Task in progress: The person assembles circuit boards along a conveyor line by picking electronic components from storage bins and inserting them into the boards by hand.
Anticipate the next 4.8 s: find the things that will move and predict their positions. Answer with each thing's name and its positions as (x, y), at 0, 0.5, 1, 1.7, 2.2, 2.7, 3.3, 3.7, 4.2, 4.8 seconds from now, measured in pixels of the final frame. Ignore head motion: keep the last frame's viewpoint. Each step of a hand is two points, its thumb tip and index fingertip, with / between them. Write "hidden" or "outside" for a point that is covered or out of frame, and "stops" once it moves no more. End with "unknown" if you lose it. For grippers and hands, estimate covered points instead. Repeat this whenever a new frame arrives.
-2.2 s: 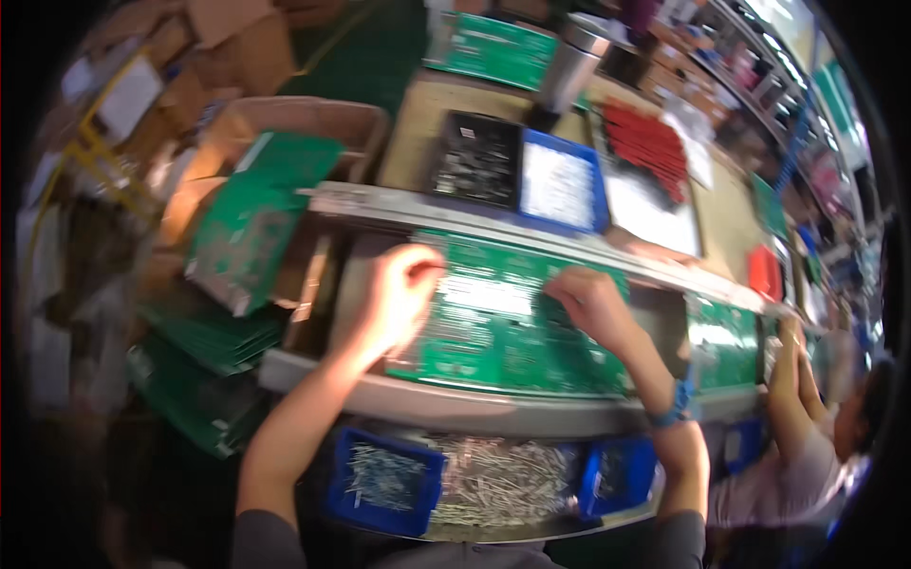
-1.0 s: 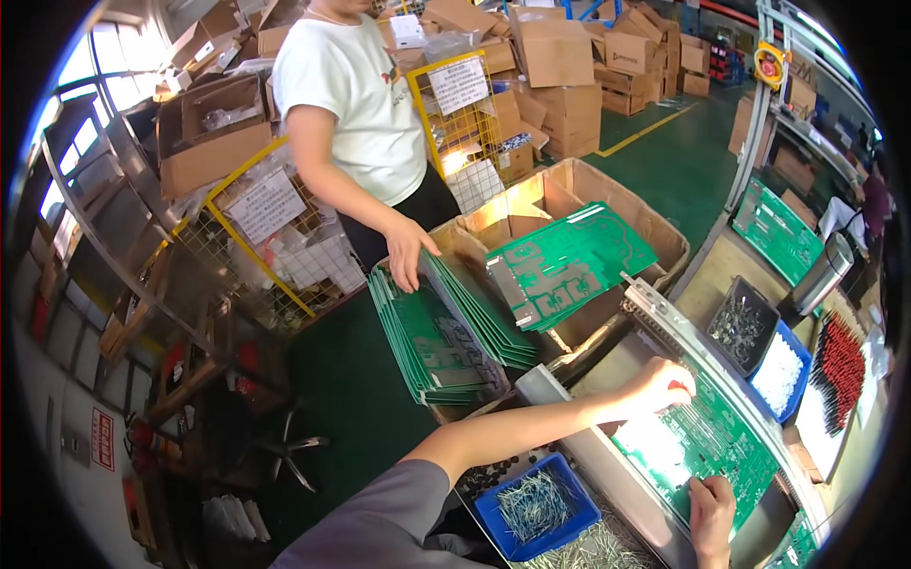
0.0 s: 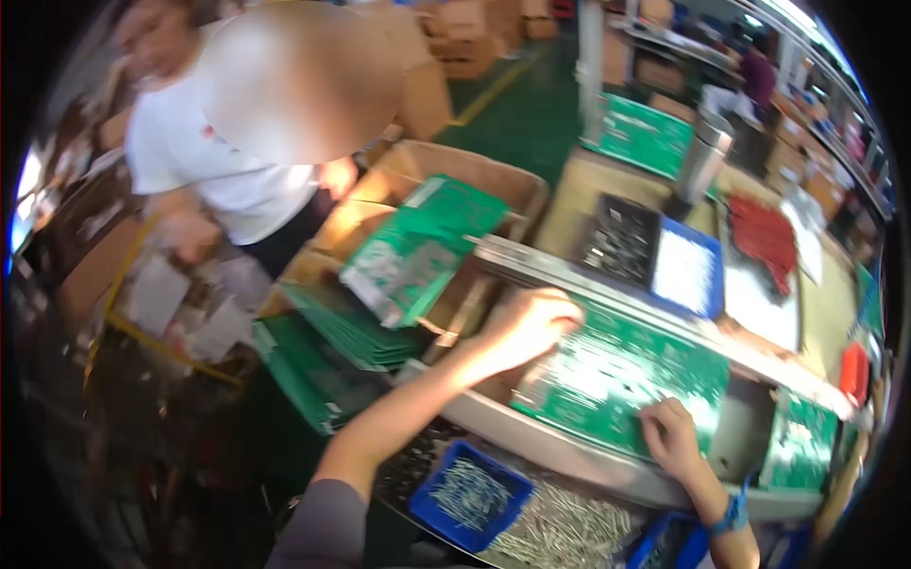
thin wire-lead component: hidden (636, 418) (631, 418) (627, 423) (639, 359) (627, 352) (625, 351) stops
left hand: (571, 323)/(576, 319) (574, 330)/(579, 325) (573, 329)/(577, 325) (578, 339)/(585, 332) (614, 437)/(611, 425) (620, 435)/(616, 428) (617, 389)/(623, 386) (601, 347)/(607, 341) stops
right hand: (647, 422)/(642, 417) (646, 421)/(645, 413) (645, 420)/(644, 411) (646, 419)/(644, 412) (649, 360)/(646, 354) (638, 350)/(634, 345) stops

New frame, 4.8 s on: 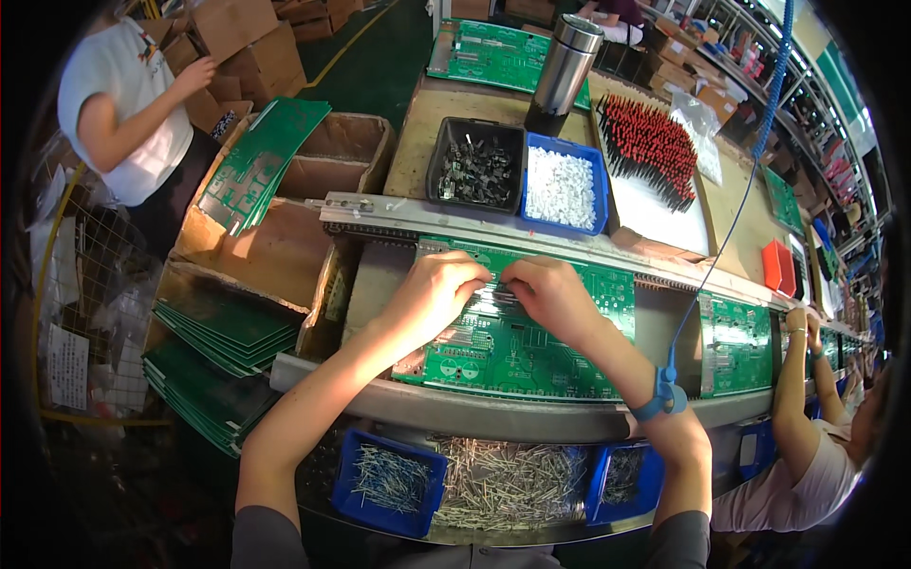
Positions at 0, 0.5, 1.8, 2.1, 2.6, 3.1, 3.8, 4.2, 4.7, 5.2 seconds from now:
left hand: (479, 284)/(484, 275) (487, 281)/(493, 275) (490, 288)/(497, 283) (483, 281)/(490, 276) (484, 277)/(490, 275) (484, 279)/(489, 277) (490, 278)/(493, 272) (496, 303)/(508, 290) (607, 447)/(617, 443) (606, 437)/(607, 436)
right hand: (514, 284)/(507, 281) (514, 289)/(505, 282) (613, 503)/(614, 487) (608, 504)/(611, 484) (606, 503)/(610, 486) (608, 502)/(609, 486) (607, 500)/(612, 494) (602, 496)/(604, 484) (607, 455)/(612, 450) (603, 454)/(610, 449)

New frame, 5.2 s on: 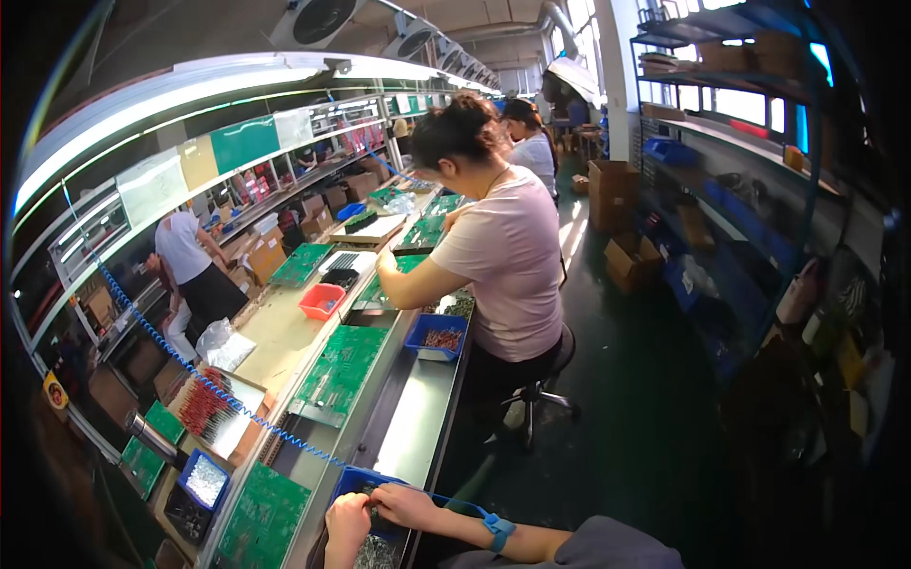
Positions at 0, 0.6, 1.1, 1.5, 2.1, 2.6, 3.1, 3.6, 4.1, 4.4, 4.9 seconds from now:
left hand: (366, 504)/(366, 503) (389, 519)/(388, 521) (395, 529)/(399, 527) (401, 526)/(399, 528) (399, 526)/(401, 527) (396, 526)/(396, 529) (406, 508)/(404, 514) (292, 558)/(290, 557) outside stops
right hand: (377, 509)/(377, 502) (401, 519)/(393, 513) (426, 538)/(415, 531) (419, 524)/(407, 517) (412, 517)/(402, 513) (412, 515)/(403, 513) (414, 499)/(405, 499) (385, 486)/(378, 487) (280, 515)/(272, 514) (281, 531)/(274, 532) (284, 538)/(278, 540)

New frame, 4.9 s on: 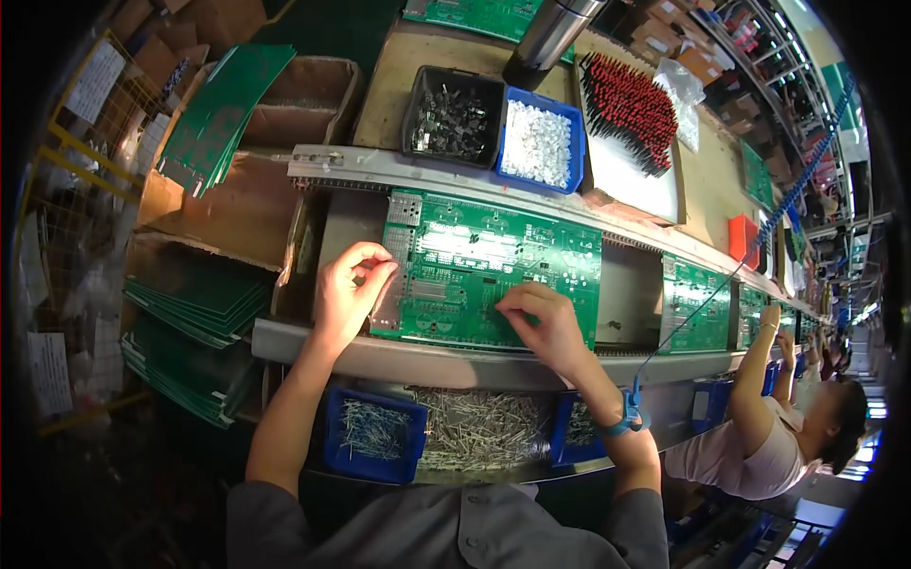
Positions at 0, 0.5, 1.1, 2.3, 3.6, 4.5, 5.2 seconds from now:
left hand: (393, 265)/(388, 260) (391, 268)/(390, 261) (391, 267)/(390, 263) (388, 272)/(387, 264) (405, 273)/(399, 234) (383, 253)/(377, 236) (383, 251)/(378, 233)
right hand: (508, 311)/(503, 306) (490, 304)/(483, 298) (486, 299)/(477, 294) (472, 312)/(464, 305) (420, 276)/(415, 267) (440, 286)/(434, 281) (437, 289)/(430, 284)

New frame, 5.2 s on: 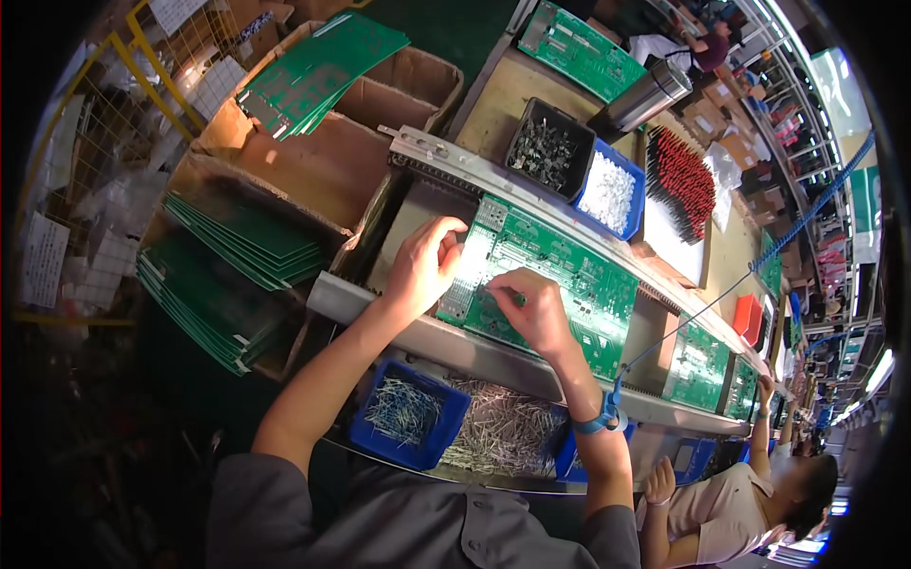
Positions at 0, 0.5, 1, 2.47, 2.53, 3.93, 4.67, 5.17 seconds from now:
roll of white tape: hidden hidden hidden hidden hidden hidden (752, 477) (731, 477)
left hand: (457, 246)/(460, 227) (458, 246)/(461, 228) (459, 248)/(462, 230) (470, 248)/(472, 232) (473, 249)/(476, 236) (489, 277)/(493, 264) (462, 247)/(468, 237) (461, 248)/(466, 240)
right hand: (498, 293)/(493, 286) (493, 296)/(491, 288) (495, 301)/(491, 293) (603, 91)/(579, 42) outside unknown

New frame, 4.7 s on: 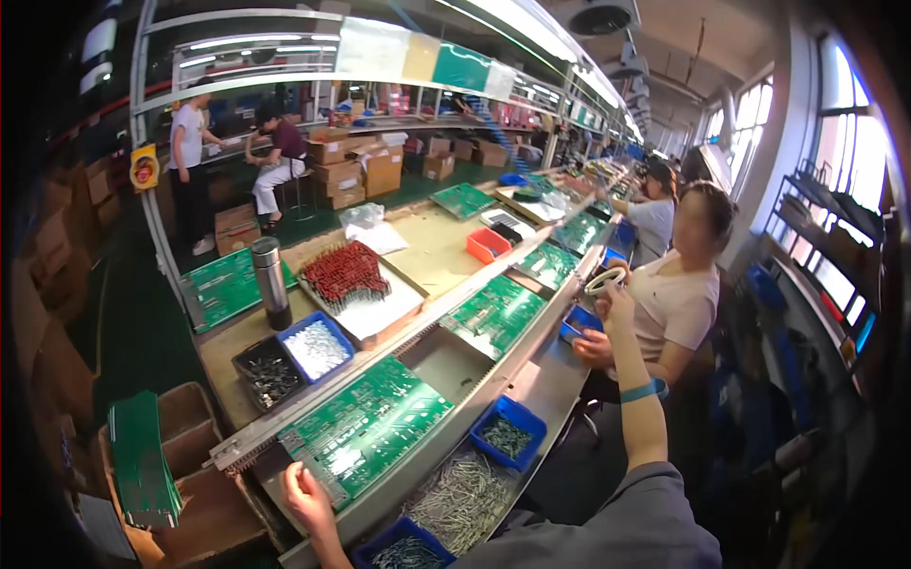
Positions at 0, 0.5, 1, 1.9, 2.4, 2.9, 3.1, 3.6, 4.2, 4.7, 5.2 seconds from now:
small black component: hidden hidden hidden hidden hidden hidden hidden (339, 376) (355, 395) stops
small black component: hidden hidden hidden hidden hidden hidden hidden hidden (267, 372) (333, 399) (344, 402)
left hand: (304, 473)/(298, 465) (306, 473)/(301, 467) (310, 475)/(304, 470) (302, 482)/(294, 474) (302, 481)/(296, 475) (306, 481)/(304, 478) (293, 477)/(291, 473) (265, 396)/(266, 396) (268, 376)/(265, 370) (332, 400)/(329, 396) (345, 404)/(341, 401)
right hand: (603, 281)/(603, 289) (583, 306)/(578, 305) (477, 478)/(464, 470) (482, 510)/(477, 508) (466, 507)/(459, 502) (283, 382)/(284, 382) (279, 383)/(281, 385) (342, 375)/(336, 371) (359, 393)/(353, 390) stops

